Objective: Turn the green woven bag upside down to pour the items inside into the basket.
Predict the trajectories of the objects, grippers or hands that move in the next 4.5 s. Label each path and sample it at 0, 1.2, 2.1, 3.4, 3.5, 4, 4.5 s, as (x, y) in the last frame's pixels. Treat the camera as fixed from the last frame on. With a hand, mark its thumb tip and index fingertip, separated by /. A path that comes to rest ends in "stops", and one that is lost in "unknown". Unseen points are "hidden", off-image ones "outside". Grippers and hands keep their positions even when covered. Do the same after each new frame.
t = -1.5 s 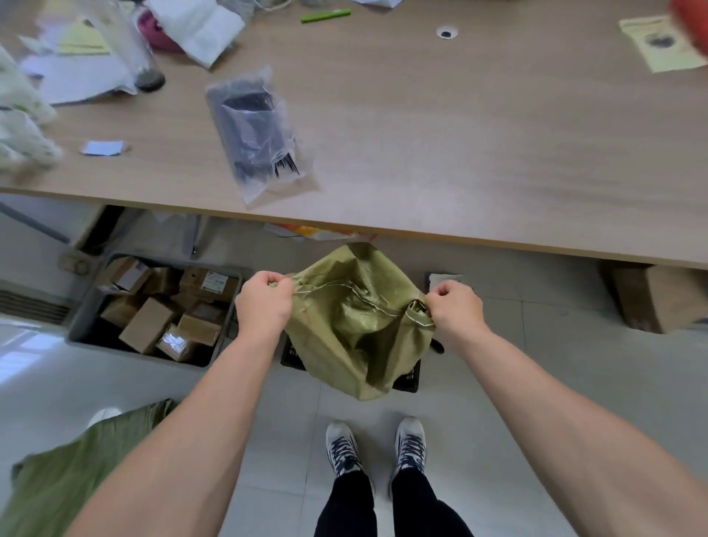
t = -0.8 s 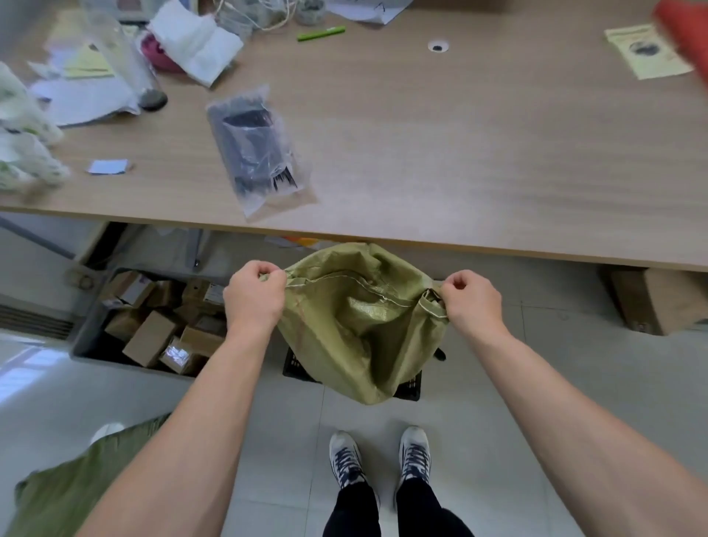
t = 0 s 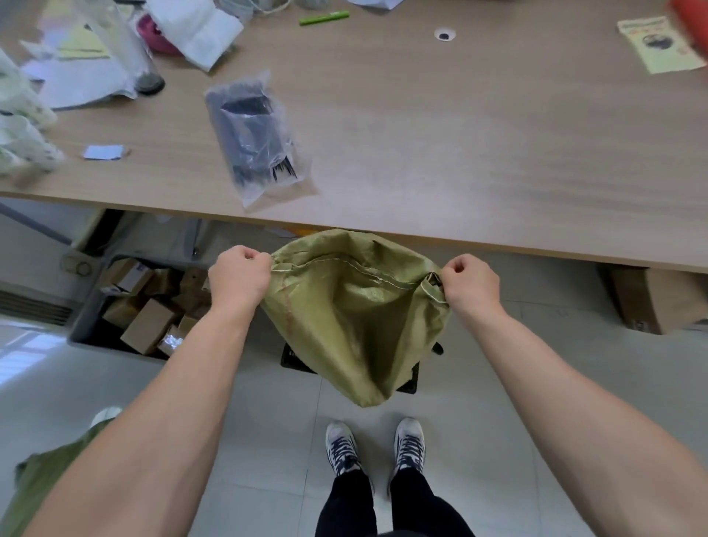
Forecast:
green woven bag: (357, 310) (359, 296) (343, 269) (359, 267) (355, 253) (354, 233) (357, 243)
left hand: (261, 254)/(266, 257) (234, 228)/(245, 232) (183, 173)/(194, 173) (222, 174)/(240, 175) (200, 155)/(221, 152) (170, 99)/(188, 89) (207, 107)/(230, 102)
right hand: (456, 267)/(444, 271) (475, 239)/(463, 242) (478, 205)/(465, 204) (484, 191)/(474, 191) (493, 175)/(482, 173) (513, 124)/(504, 119) (485, 137)/(477, 131)

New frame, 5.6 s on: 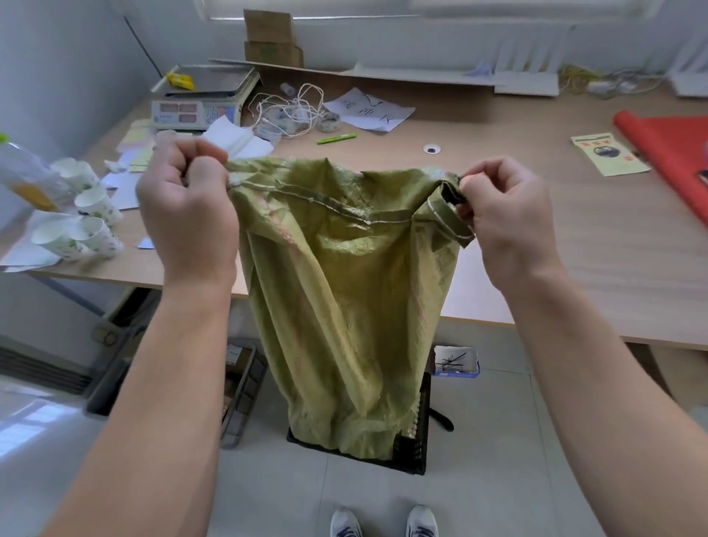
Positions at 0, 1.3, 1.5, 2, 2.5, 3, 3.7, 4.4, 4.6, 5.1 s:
green woven bag: (348, 299) (378, 316) (382, 321) (389, 301) (401, 293) (420, 292) (393, 316) (406, 311) (404, 321) (416, 340)
left hand: (218, 175)/(234, 161) (319, 160)/(314, 116) (350, 168)/(336, 96) (329, 53)/outside (311, 33)/(363, 47) (395, 184)/(350, 71) (331, 185)/(349, 181) (352, 235)/(349, 126) (340, 221)/(359, 184) (406, 189)/(410, 193)
right hand: (471, 188)/(463, 183) (458, 148)/(455, 145) (440, 131)/(441, 127) (451, 176)/(459, 78) (384, 205)/(371, 178) (398, 164)/(395, 164) (386, 232)/(389, 94) (406, 172)/(415, 133) (428, 156)/(436, 129) (468, 244)/(481, 144)

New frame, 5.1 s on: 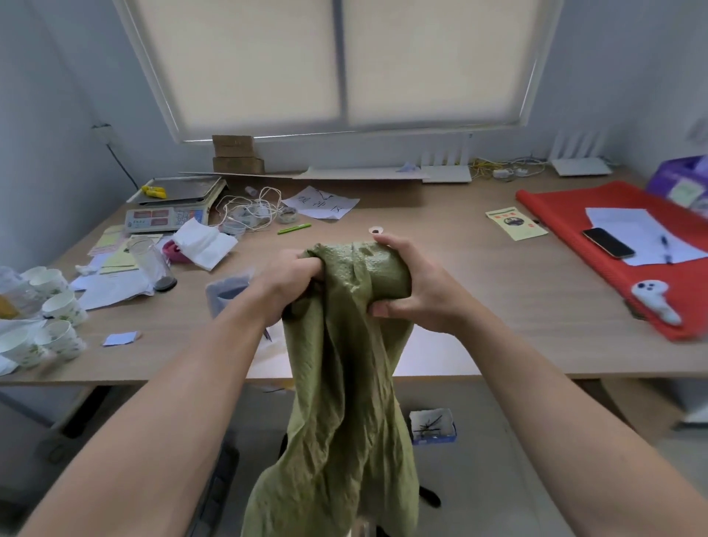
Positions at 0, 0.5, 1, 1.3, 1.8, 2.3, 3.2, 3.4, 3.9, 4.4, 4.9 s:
green woven bag: (343, 393) (409, 385) (384, 393) (375, 381) (379, 388) (355, 376) (352, 370) (347, 374) (371, 359) (344, 387) (358, 369)
left hand: (323, 276)/(328, 277) (382, 345)/(375, 258) (330, 290)/(332, 280) (346, 276)/(327, 235) (332, 298)/(330, 257) (320, 267)/(293, 222) (294, 273)/(295, 253) (295, 263)/(295, 267) (316, 302)/(292, 227) (295, 267)/(298, 266) (321, 316)/(293, 228)
right hand: (372, 311)/(372, 240) (425, 277)/(428, 255) (402, 307)/(414, 214) (403, 280)/(410, 237) (390, 255)/(384, 267) (379, 288)/(388, 235) (367, 318)/(372, 214) (369, 301)/(377, 221) (383, 272)/(385, 220) (364, 315)/(381, 207) (376, 277)/(387, 229)

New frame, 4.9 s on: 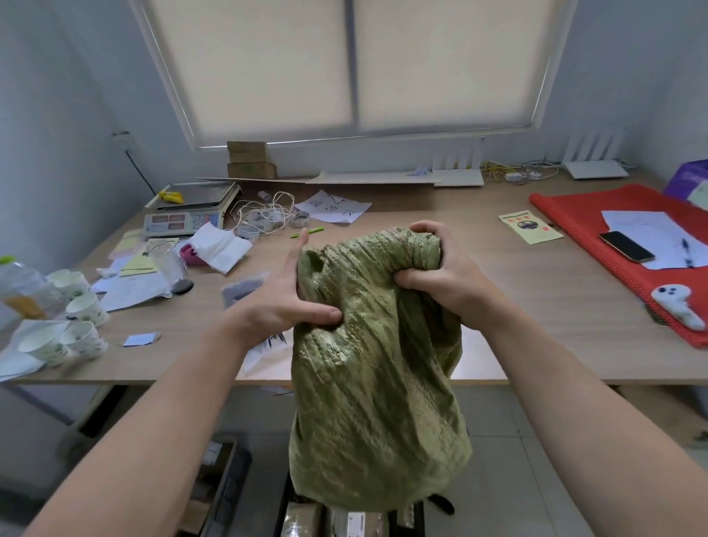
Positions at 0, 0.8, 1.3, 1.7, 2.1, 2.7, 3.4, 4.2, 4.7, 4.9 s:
green woven bag: (378, 371) (348, 385) (384, 384) (363, 362) (338, 369) (370, 326) (367, 311) (394, 282) (436, 291) (439, 311)
left hand: (342, 317)/(313, 231) (318, 279)/(329, 283) (340, 311)/(326, 235) (316, 310)/(327, 272) (313, 293)/(305, 259) (343, 314)/(322, 243) (332, 320)/(316, 238) (345, 286)/(350, 275) (363, 287)/(367, 274) (366, 304)/(372, 289)
right hand: (396, 279)/(407, 233) (387, 333)/(383, 233) (402, 296)/(400, 251) (400, 294)/(404, 221) (394, 316)/(397, 228) (412, 269)/(420, 228) (413, 281)/(434, 225) (417, 281)/(443, 204) (460, 302)/(457, 247) (469, 317)/(470, 263)

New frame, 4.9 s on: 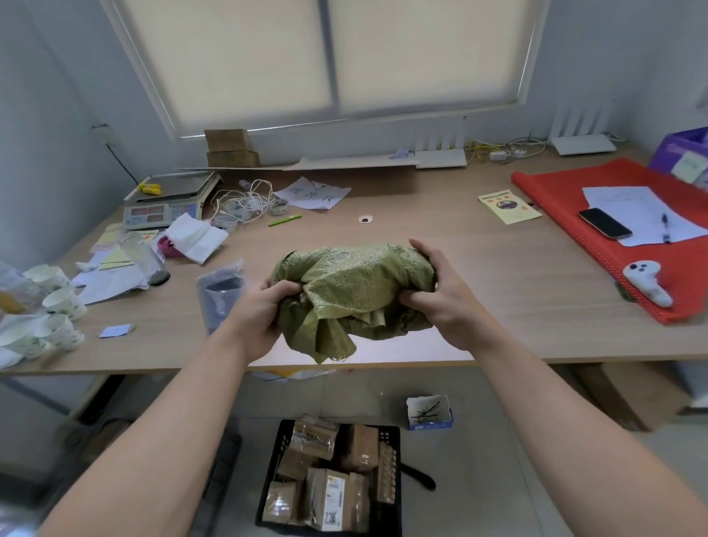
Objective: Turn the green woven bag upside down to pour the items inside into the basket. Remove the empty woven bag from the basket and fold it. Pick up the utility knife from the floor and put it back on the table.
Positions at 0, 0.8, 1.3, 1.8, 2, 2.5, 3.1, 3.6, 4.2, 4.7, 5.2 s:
green woven bag: (350, 295) (340, 522) outside outside outside outside outside outside stops
left hand: (300, 290)/(308, 275) (304, 511)/(306, 494) outside outside outside outside outside outside (418, 491)/(413, 475) (418, 492)/(416, 491) (413, 491)/(412, 494)
right hand: (404, 300)/(406, 246) outside/(379, 482) outside outside outside outside outside (412, 525)/(412, 528) (432, 503)/(433, 503) (432, 487)/(433, 479) (430, 493)/(428, 483)

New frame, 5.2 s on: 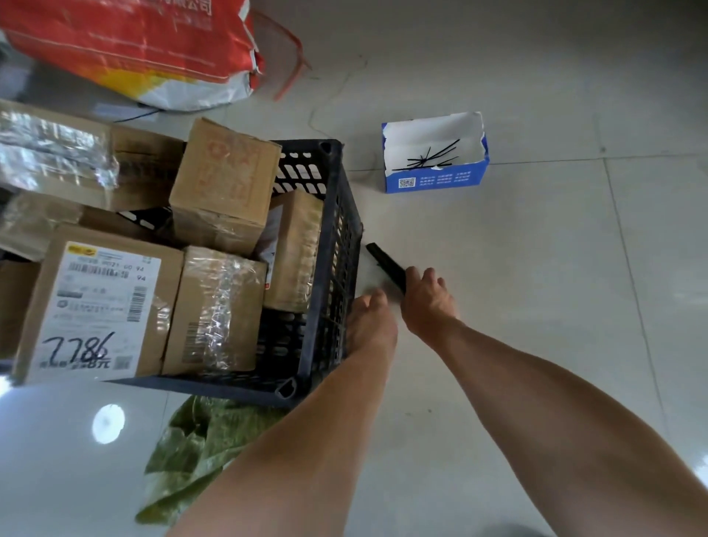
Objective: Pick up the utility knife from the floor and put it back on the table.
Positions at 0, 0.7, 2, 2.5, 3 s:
green and black utility knife: (393, 269) (418, 273) hidden hidden hidden
left hand: (372, 293)/(373, 298) (382, 283)/(381, 274) unknown
right hand: (414, 298)/(412, 281) (423, 322)/(412, 293) unknown

